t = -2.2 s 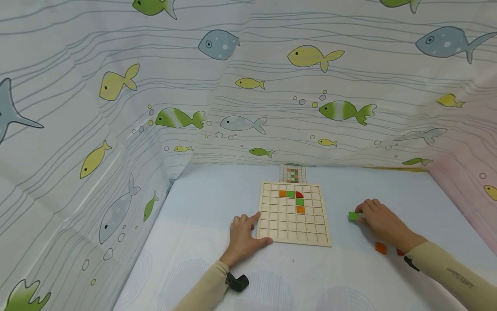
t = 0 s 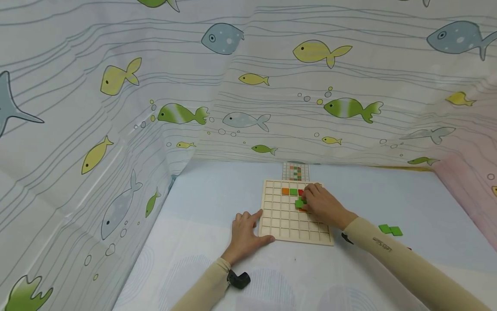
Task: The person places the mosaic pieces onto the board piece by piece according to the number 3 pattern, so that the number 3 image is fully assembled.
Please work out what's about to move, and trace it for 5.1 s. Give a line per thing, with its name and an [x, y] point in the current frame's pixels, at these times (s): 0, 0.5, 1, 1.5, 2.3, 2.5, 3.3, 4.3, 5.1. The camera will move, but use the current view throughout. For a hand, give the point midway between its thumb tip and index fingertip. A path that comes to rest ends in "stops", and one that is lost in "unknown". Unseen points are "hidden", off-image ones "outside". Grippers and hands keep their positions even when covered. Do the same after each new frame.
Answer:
right hand: [299, 204] [294, 206] [295, 208] [294, 208] [293, 208] [292, 208] [305, 204] [365, 217] [385, 233]

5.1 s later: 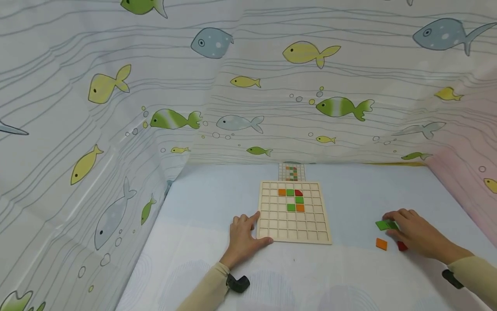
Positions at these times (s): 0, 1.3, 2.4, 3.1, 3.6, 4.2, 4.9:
green square mosaic tile: [382, 225] [383, 227] [366, 220] [342, 212] [326, 209] [310, 207] [301, 212]
right hand: [382, 230] [385, 231] [369, 222] [344, 213] [328, 209] [309, 208] [300, 212]

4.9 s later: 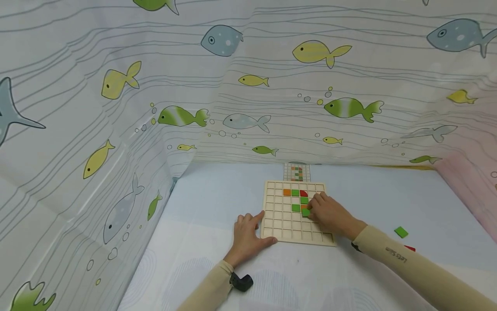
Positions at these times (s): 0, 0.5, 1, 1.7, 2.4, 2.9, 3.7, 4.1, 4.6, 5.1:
right hand: [305, 213] [304, 215] [305, 215] [306, 217] [305, 220] [306, 221] [306, 221] [308, 219] [330, 218] [367, 225]

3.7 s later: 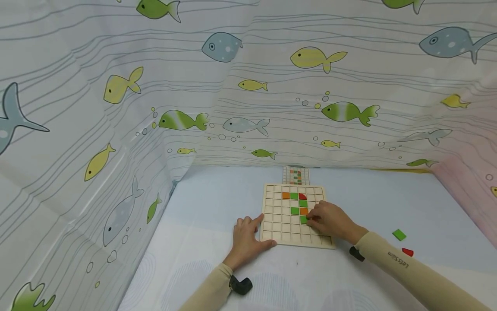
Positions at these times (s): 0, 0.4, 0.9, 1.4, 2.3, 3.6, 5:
right hand: [305, 223] [307, 222] [328, 221] [366, 227] [407, 252] [406, 258] [403, 257]

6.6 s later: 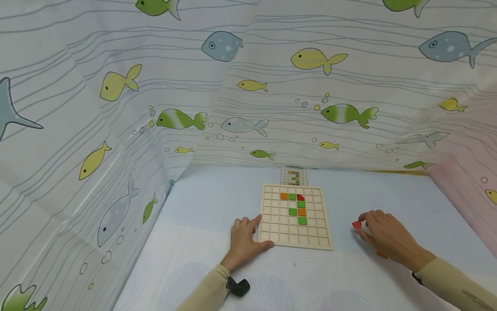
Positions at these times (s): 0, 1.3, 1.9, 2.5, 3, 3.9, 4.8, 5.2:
red quarter-circle mosaic tile: [356, 225] [315, 222] [306, 226] [304, 228] [302, 229] [303, 228] hidden hidden
right hand: [358, 230] [314, 229] [304, 231] [302, 233] [301, 234] [296, 232] stops

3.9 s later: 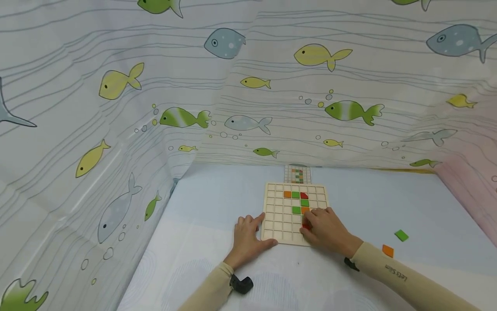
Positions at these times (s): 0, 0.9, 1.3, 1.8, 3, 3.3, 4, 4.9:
right hand: [300, 230] [299, 232] [300, 233] [316, 231] [399, 232] [401, 236] stops

